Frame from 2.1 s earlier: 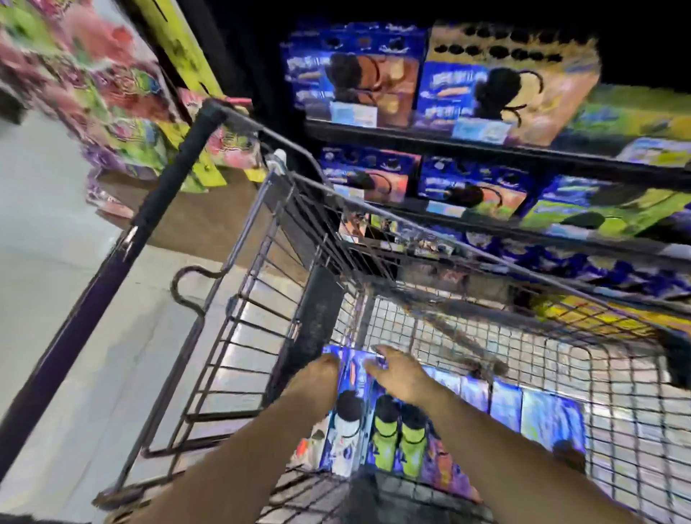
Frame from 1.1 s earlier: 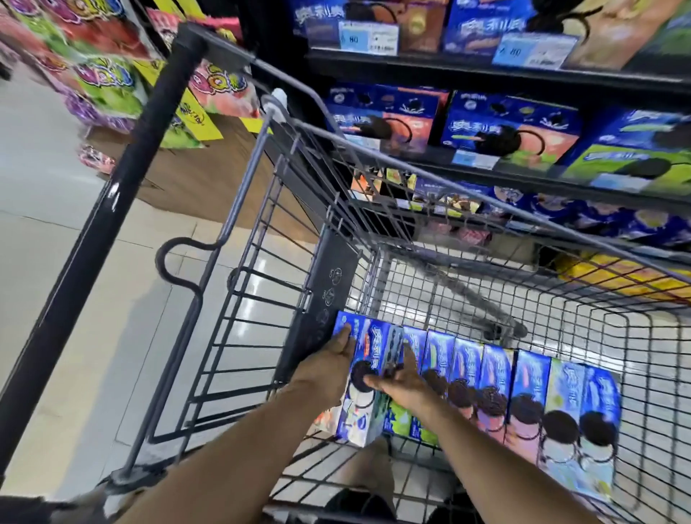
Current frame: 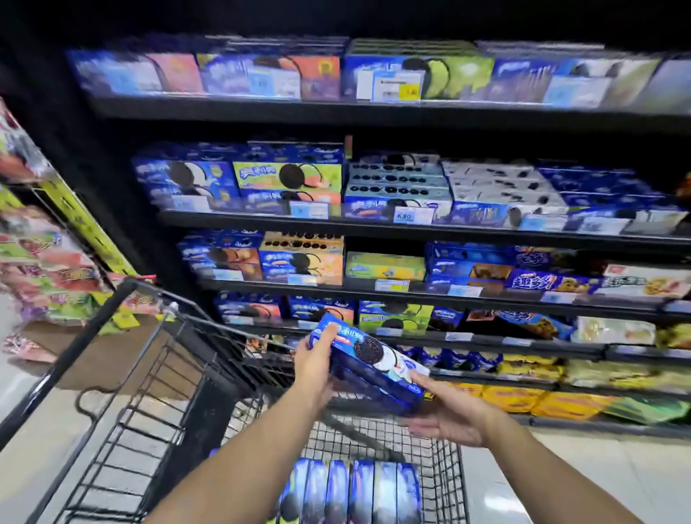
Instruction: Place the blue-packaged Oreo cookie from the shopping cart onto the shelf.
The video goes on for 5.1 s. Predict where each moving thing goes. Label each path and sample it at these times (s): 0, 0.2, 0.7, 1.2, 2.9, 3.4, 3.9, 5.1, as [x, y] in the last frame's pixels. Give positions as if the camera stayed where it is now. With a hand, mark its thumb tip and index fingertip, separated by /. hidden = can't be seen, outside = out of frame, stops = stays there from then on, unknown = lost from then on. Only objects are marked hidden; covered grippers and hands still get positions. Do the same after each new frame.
blue and white Oreo boxes with pale blue tops: [370, 362] [402, 330] [448, 224] [423, 182] [397, 179] stops
blue and white strawberry Oreo Thins boxes: [181, 477] [181, 477] [181, 477] [181, 477] [181, 477] [181, 477] [172, 470] [375, 447]
left hand: [338, 329]/[331, 337] [369, 300]/[351, 305] [402, 230]/[391, 209] [386, 188]/[367, 183] [214, 400]/[216, 401] unknown
right hand: [408, 382]/[399, 393] [444, 361]/[432, 363] [503, 243]/[511, 201] [462, 189]/[469, 181] [277, 396]/[272, 404] [220, 465]/[240, 456] [208, 459]/[235, 464] [348, 394]/[353, 380]

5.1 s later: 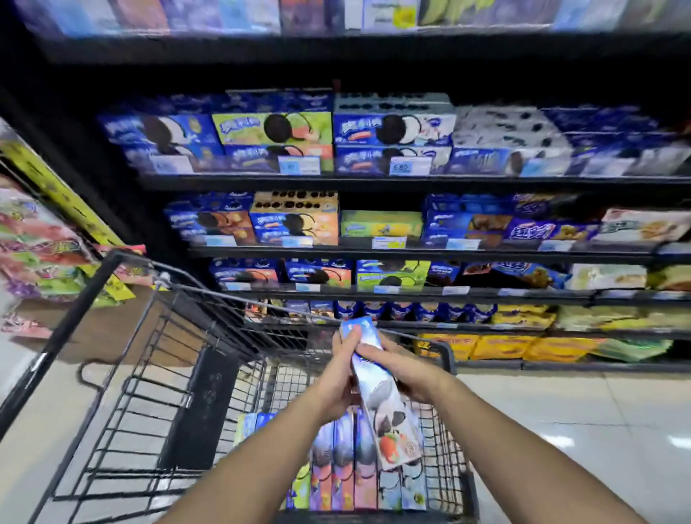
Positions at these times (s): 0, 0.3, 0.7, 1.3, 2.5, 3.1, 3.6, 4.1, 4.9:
blue and white strawberry Oreo Thins boxes: [381, 394] [419, 361] [422, 304] [537, 216] [555, 134] [543, 126] [519, 128] stops
left hand: [360, 329]/[374, 344] [389, 296]/[375, 311] [365, 260]/[350, 278] [485, 210]/[456, 190] [514, 144]/[495, 135] [504, 125]/[486, 94] [498, 130]/[498, 89] [493, 190]/[487, 174] [490, 176]/[485, 161]
right hand: [351, 349]/[354, 335] [408, 358]/[399, 351] [471, 336]/[465, 315] [621, 218]/[584, 211] [597, 145]/[595, 120] [583, 135]/[588, 106] [566, 141]/[561, 115] [561, 145]/[558, 138] [579, 146]/[574, 140]

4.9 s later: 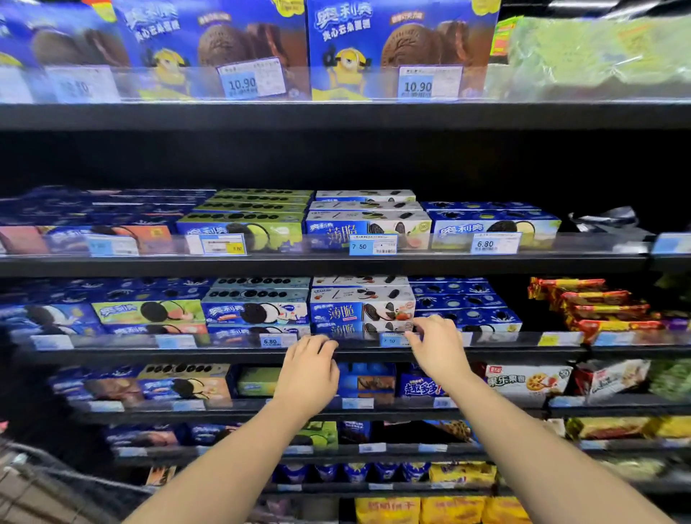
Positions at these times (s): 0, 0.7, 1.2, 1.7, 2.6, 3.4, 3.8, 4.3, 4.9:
blue coconut Oreo boxes: hidden outside outside outside outside outside [352, 501] [540, 447] [559, 375]
left hand: [333, 358]/[336, 341] outside outside outside outside [282, 515]/[294, 507] [323, 431]/[317, 442] [493, 407]/[446, 381] [500, 392]/[486, 358]
right hand: [408, 330]/[410, 322] outside outside outside outside outside/[290, 521] outside [595, 476]/[563, 460] [606, 388]/[594, 343]

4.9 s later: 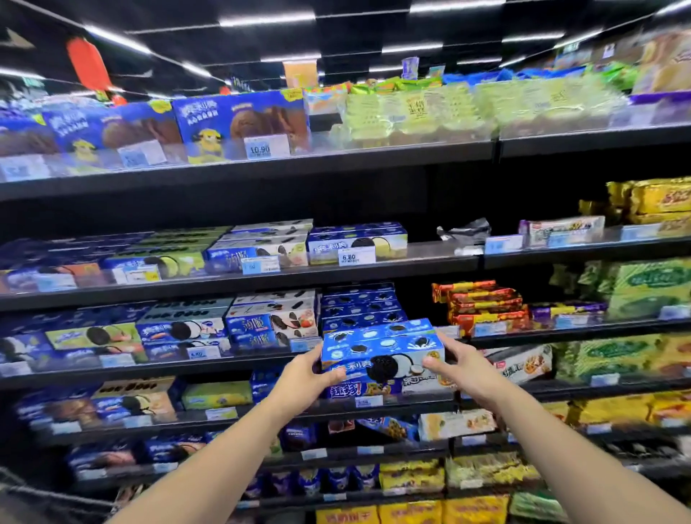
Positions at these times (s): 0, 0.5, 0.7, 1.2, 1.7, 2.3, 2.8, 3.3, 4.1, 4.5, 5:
blue coconut Oreo boxes: [382, 352] [380, 319] [380, 310] [375, 312] [365, 306] [360, 296] stops
left hand: [345, 371]/[341, 346] [349, 331]/[332, 300] [349, 320]/[336, 305] [341, 320]/[341, 293] [359, 328]/[353, 323] [358, 330]/[354, 327] [303, 430]/[305, 425] outside outside outside outside
right hand: [419, 359]/[422, 327] [410, 322]/[422, 298] [408, 310]/[425, 296] [402, 317]/[409, 291] [394, 314]/[391, 306] [383, 323]/[386, 323] [340, 408]/[337, 407] [233, 519]/[234, 519] outside outside outside

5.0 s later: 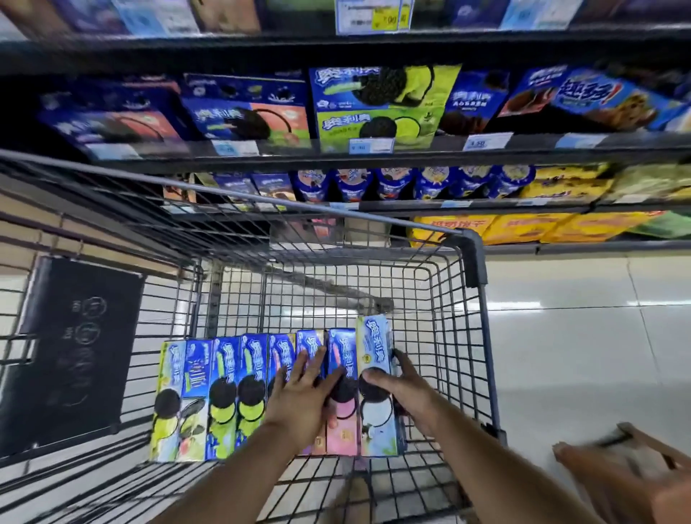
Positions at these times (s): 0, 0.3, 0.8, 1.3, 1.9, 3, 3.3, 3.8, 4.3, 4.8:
light blue Oreo boxes: [377, 386] [413, 372] hidden hidden hidden outside outside outside stops
left hand: [330, 403]/[341, 359] [344, 310]/[333, 305] unknown
right hand: [360, 378]/[380, 355] [395, 369]/[394, 321] unknown

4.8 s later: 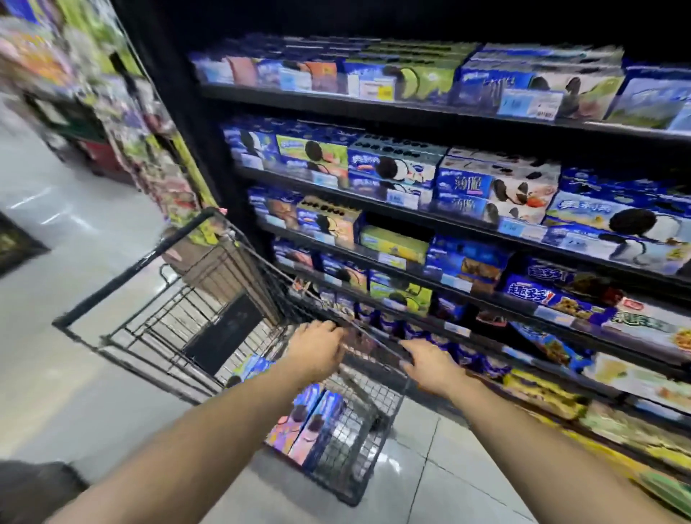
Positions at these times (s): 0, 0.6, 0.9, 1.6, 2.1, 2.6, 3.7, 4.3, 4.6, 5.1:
blue and pink Oreo boxes: [315, 428] [315, 428] [315, 428] [315, 431] [325, 402] [345, 313] [256, 111] [220, 33] [233, 29] [226, 37]
left hand: [342, 348]/[339, 339] [281, 356]/[288, 345] [286, 382]/[295, 372] [290, 429]/[306, 399] [312, 381]/[317, 377] [340, 267]/[351, 260] [204, 92]/[216, 94] [195, 42]/[201, 34] [210, 36]/[201, 39] [211, 43]/[214, 16]
right hand: [400, 363]/[400, 344] [331, 374]/[332, 360] [330, 423]/[334, 409] [311, 429]/[325, 429] [316, 389]/[337, 391] [334, 310]/[352, 291] [293, 150]/[322, 126] [244, 47]/[278, 9] [264, 37]/[290, 1] [257, 46]/outside

